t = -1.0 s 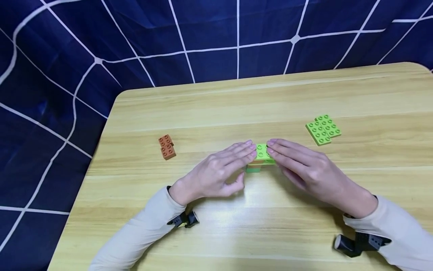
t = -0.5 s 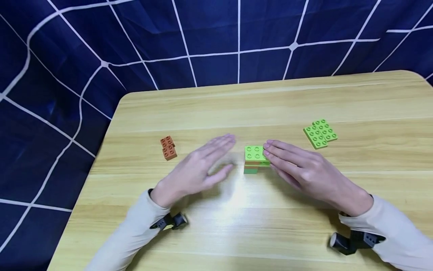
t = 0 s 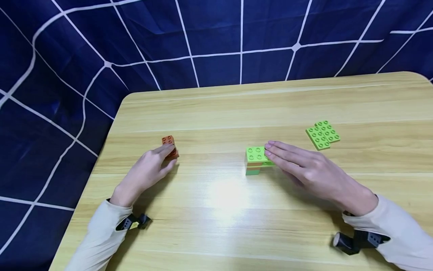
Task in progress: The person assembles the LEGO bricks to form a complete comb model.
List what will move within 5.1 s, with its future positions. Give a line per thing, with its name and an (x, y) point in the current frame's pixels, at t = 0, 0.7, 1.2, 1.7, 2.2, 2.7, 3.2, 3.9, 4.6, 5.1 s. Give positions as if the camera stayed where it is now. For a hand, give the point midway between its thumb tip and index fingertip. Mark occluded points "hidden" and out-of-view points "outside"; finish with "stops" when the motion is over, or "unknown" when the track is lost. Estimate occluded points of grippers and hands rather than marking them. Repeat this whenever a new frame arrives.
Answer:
brown 2x2 brick: (172, 154) (174, 152) (174, 153) (185, 151) (194, 147) (202, 146) (212, 147) (228, 149) (251, 149) (256, 149)
left hand: (181, 153) (182, 154) (180, 153) (191, 149) (201, 148) (210, 148) (220, 149) (236, 151) (259, 152) (263, 155)

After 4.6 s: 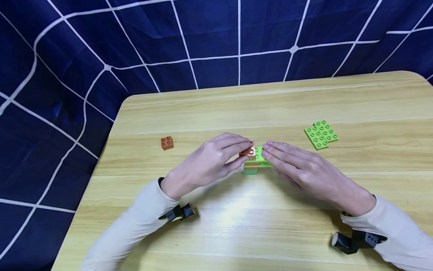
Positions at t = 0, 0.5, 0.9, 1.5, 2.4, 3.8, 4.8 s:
right hand: (278, 162) (278, 162) (270, 161) (269, 162) (269, 161) stops

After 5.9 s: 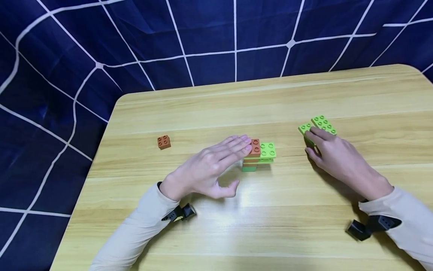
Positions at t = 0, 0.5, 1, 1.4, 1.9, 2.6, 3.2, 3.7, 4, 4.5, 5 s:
lime green 2x4 plate: (310, 134) (310, 142) (306, 137) (297, 138) (277, 146) (266, 146) (264, 146) (264, 145) stops
left hand: (251, 167) (252, 177) (253, 179) (254, 178) (257, 172) (252, 159) (250, 162) (251, 160) (248, 161) (250, 154) (256, 156)
right hand: (315, 141) (318, 147) (312, 139) (303, 139) (286, 145) (274, 148) (272, 151) (271, 151) (270, 150) (267, 151) (271, 152)

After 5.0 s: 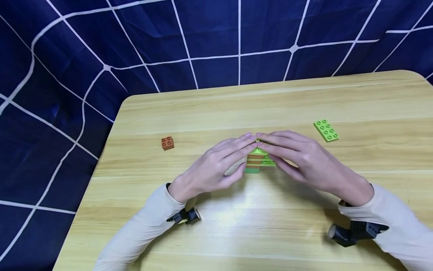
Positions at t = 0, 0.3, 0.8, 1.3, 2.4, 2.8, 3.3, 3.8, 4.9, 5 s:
brown 2x2 brick: (168, 143) (168, 143) (168, 143) (168, 143) (168, 143) (168, 143) (167, 143) (168, 143) (193, 143) (197, 144)
left hand: (258, 156) (257, 157) (256, 159) (255, 160) (181, 143) (177, 147) (174, 146) (173, 144) (199, 143) (204, 144)
right hand: (272, 152) (282, 155) (284, 152) (282, 154) (278, 158) (278, 161) stops

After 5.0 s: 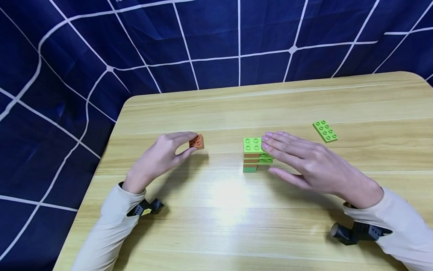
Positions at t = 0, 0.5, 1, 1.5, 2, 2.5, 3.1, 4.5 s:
brown 2x2 brick: (196, 142) (220, 142) (230, 139) (246, 139) (254, 136) (252, 140) (252, 139) (256, 140)
left hand: (203, 143) (226, 144) (236, 141) (251, 140) (255, 144) (252, 147) (251, 150) (254, 151)
right hand: (275, 159) (275, 160) (274, 160) (275, 159) (275, 159) (275, 158) (275, 159) (272, 151)

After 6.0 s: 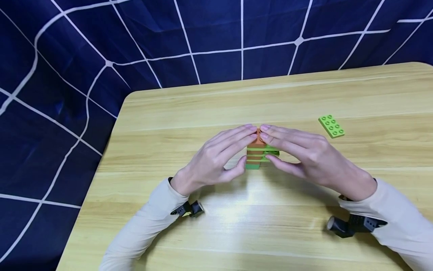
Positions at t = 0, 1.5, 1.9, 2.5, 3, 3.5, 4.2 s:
left hand: (257, 147) (254, 147) (256, 147) (258, 152) (253, 162) (254, 165) (254, 166)
right hand: (271, 149) (270, 147) (294, 132) (345, 131) (342, 132) (345, 133) (339, 130)

